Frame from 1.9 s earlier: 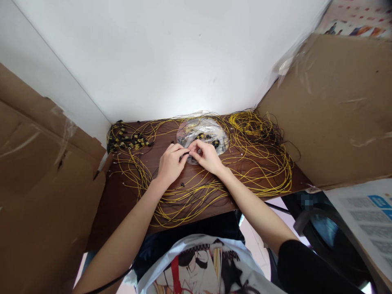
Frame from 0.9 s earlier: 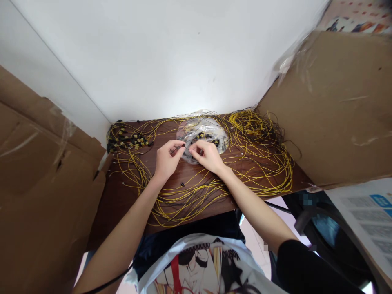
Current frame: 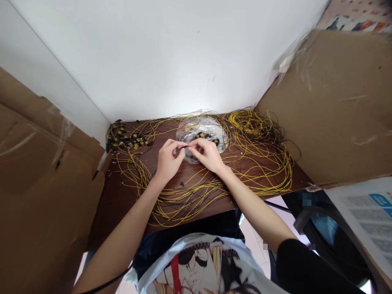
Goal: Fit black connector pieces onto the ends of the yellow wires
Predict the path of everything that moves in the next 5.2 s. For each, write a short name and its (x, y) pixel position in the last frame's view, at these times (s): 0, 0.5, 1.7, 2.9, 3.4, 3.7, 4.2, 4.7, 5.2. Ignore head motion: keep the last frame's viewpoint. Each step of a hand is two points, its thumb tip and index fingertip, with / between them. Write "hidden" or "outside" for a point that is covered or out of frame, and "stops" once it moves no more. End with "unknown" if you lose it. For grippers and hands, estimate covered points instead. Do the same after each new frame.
thin black wire: (190, 146) (193, 144) (195, 141) (196, 139) (194, 143) (192, 146) (192, 144) (195, 141) (196, 141)
right hand: (189, 149)/(189, 148) (194, 146)/(194, 149) (195, 142)/(194, 143) (196, 140)/(196, 140) (193, 146)/(193, 143) (190, 148)/(190, 146) (191, 146)/(190, 144) stops

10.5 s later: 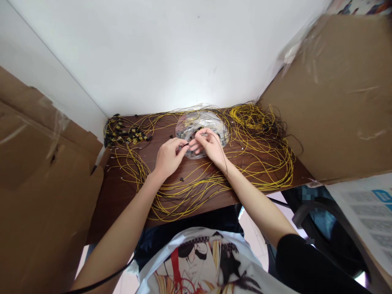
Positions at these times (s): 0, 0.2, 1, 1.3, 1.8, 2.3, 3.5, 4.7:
thin black wire: (200, 135) (201, 133) (209, 129) (207, 127) (195, 139) (197, 136) (195, 137) (192, 140)
right hand: (195, 134)/(198, 135) (197, 131)/(200, 134) (207, 125)/(208, 129) (205, 126)/(205, 128) (190, 142)/(191, 142) (194, 136)/(196, 137) (191, 139)/(195, 139) (189, 142)/(190, 141)

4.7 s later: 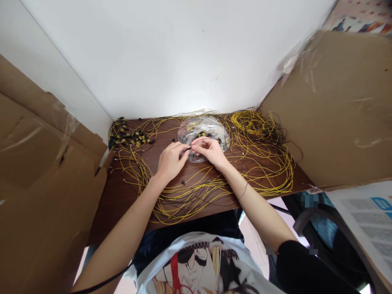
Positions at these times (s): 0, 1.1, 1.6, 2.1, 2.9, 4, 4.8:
left hand: (188, 151)/(191, 149) (188, 152)/(191, 150) (188, 152)/(191, 150) (185, 146)/(188, 149) (167, 141)/(162, 134) (180, 144)/(184, 141) (177, 142)/(176, 140)

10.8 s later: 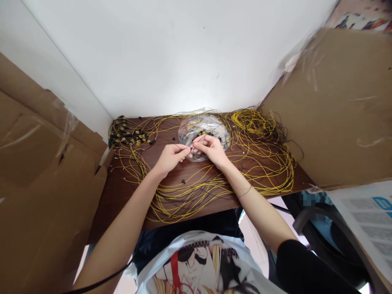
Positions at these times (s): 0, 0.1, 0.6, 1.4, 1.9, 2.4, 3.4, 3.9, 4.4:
left hand: (193, 150)/(194, 154) (192, 150)/(194, 154) (192, 150)/(193, 154) (192, 150)/(194, 155) (193, 150)/(194, 154) (192, 150)/(194, 154) (185, 140)/(188, 151) (162, 142)/(162, 136) (159, 144)/(161, 137)

